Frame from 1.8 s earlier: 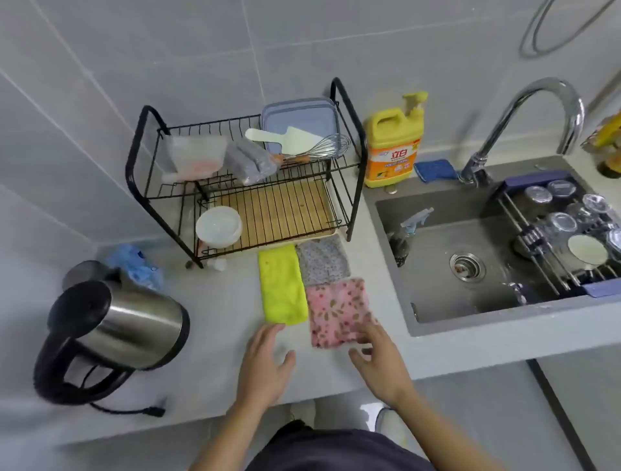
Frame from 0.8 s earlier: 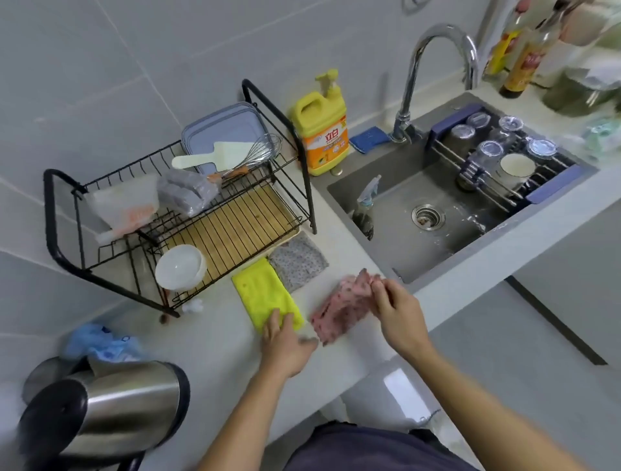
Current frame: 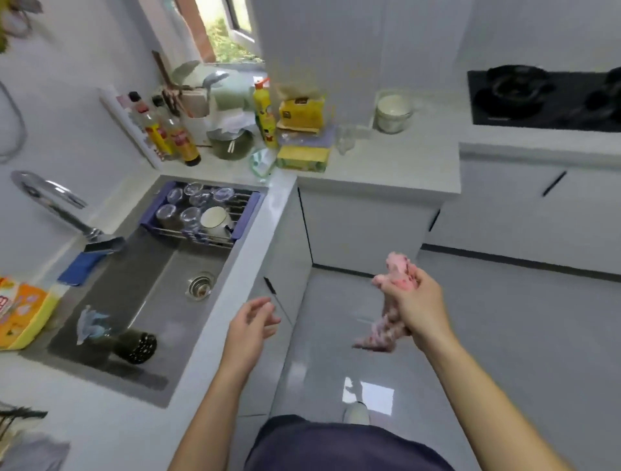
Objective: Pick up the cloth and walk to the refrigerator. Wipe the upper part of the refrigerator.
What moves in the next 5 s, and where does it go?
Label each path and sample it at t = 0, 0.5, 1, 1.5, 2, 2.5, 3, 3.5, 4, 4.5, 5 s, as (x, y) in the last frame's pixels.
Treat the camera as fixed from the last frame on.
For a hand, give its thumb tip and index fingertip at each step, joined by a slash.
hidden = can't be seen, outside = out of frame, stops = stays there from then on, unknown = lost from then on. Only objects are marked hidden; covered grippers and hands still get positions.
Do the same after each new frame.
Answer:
pink floral cloth: (392, 306) (553, 279) outside outside outside outside outside hidden hidden hidden hidden
left hand: (271, 308)/(275, 303) (430, 226)/(433, 229) (559, 169)/(564, 177) outside outside outside outside unknown
right hand: (378, 279)/(389, 275) (570, 260)/(551, 268) outside outside outside outside outside unknown

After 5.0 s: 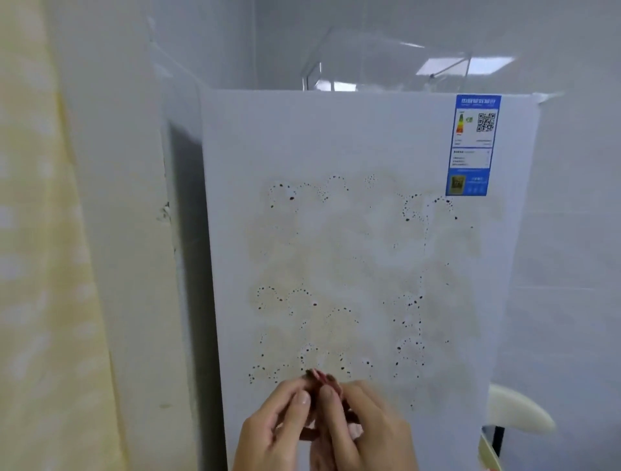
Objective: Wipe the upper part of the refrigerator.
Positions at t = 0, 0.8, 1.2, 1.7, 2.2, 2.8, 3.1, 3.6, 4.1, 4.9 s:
pink floral cloth: (319, 408) (328, 377) (318, 388) (323, 375) (330, 375) (325, 375) (323, 396) (325, 389) (311, 380) (301, 394)
left hand: (310, 395)/(330, 378) (301, 327)/(317, 330) (272, 311)/(290, 320) (321, 344)/(326, 318) (272, 314)/(282, 294) (262, 354)/(252, 297) (230, 351)/(236, 324) (251, 364)/(252, 332) (225, 337)/(232, 349) (300, 355)/(301, 345)
right hand: (323, 390)/(321, 400) (341, 301)/(331, 331) (375, 290)/(371, 322) (325, 337)/(352, 297) (389, 306)/(398, 287) (377, 334)/(399, 290) (394, 329)/(408, 303) (391, 360)/(395, 330) (393, 348)/(397, 364) (323, 343)/(313, 339)

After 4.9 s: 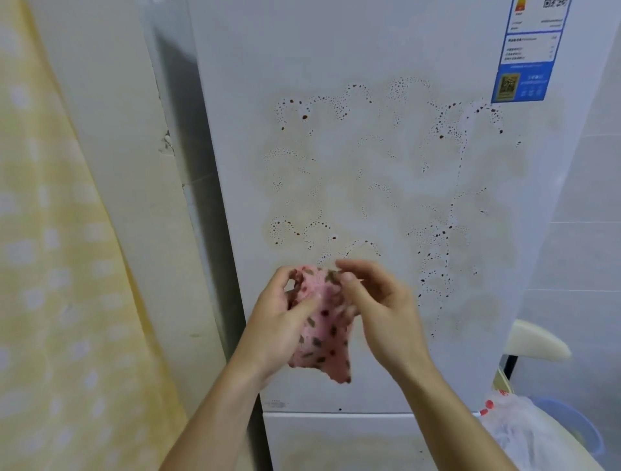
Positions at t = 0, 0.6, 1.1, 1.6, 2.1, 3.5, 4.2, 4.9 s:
pink floral cloth: (323, 322) (312, 268) (256, 96) (259, 82) (241, 51) (279, 114) (312, 145) (346, 138)
left hand: (320, 286)/(322, 276) (282, 229)/(289, 219) (221, 88)/(216, 70) (146, 69)/(113, 20) (153, 78)/(107, 23) (152, 73)/(108, 22) (154, 83)/(126, 31) (160, 93)/(128, 36)
right hand: (344, 274)/(333, 270) (341, 243)/(356, 259) (264, 101)/(289, 80) (222, 93)/(229, 39) (203, 54)/outside (250, 113)/(253, 63) (292, 143)/(300, 98) (320, 129)/(334, 84)

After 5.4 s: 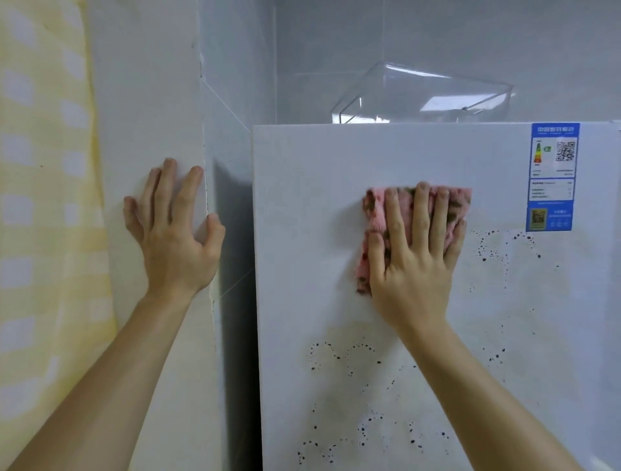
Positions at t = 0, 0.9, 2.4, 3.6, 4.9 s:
pink floral cloth: (412, 238) (440, 245) (536, 221) (580, 276) (476, 228)
left hand: (208, 213)/(191, 170) (222, 214)/(200, 174) (348, 227)/(338, 187) (356, 225)/(347, 185) (353, 231)/(348, 184)
right hand: (384, 236)/(402, 195) (410, 241)/(425, 200) (507, 213)/(528, 172) (564, 266)/(583, 230) (458, 222)/(468, 185)

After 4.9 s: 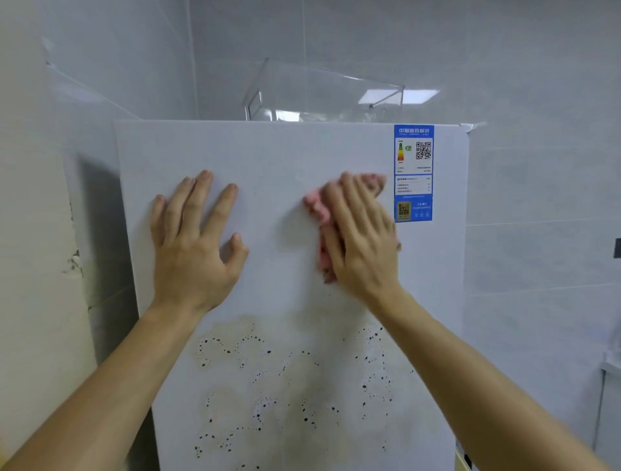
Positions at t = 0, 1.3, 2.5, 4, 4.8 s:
pink floral cloth: (347, 221) (324, 216) (293, 185) (174, 270) (215, 240)
left hand: (233, 228)/(224, 182) (222, 235)/(214, 186) (160, 252)/(161, 220) (86, 273)/(56, 227) (132, 272)/(114, 230)
right hand: (332, 216)/(339, 182) (307, 209)/(307, 171) (295, 163)/(299, 142) (188, 269)/(168, 250) (241, 233)/(224, 213)

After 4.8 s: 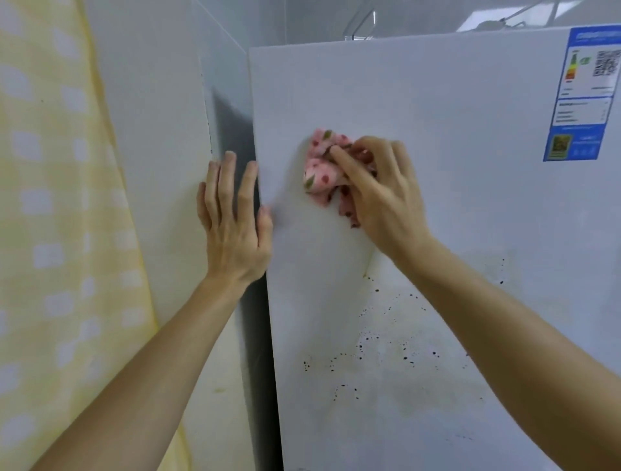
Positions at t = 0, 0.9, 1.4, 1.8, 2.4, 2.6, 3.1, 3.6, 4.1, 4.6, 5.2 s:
pink floral cloth: (335, 175) (388, 243) (441, 190) (429, 331) (471, 261) (466, 311) (522, 212) (561, 221) (550, 311) (586, 206) (596, 190)
left hand: (259, 203)/(246, 162) (304, 227)/(304, 189) (330, 233)/(330, 191) (342, 237)/(340, 195) (351, 244)/(358, 198) (353, 245)/(358, 199) (380, 246)/(392, 199) (390, 246)/(391, 200) stops
right hand: (361, 168)/(346, 146) (405, 237)/(388, 218) (464, 194)/(441, 171) (456, 327)/(417, 311) (493, 264)/(466, 240) (493, 307)/(456, 293) (545, 213)/(526, 188) (560, 218)/(552, 216) (552, 316)/(540, 302) (573, 203)/(586, 188) (602, 199)/(599, 174)

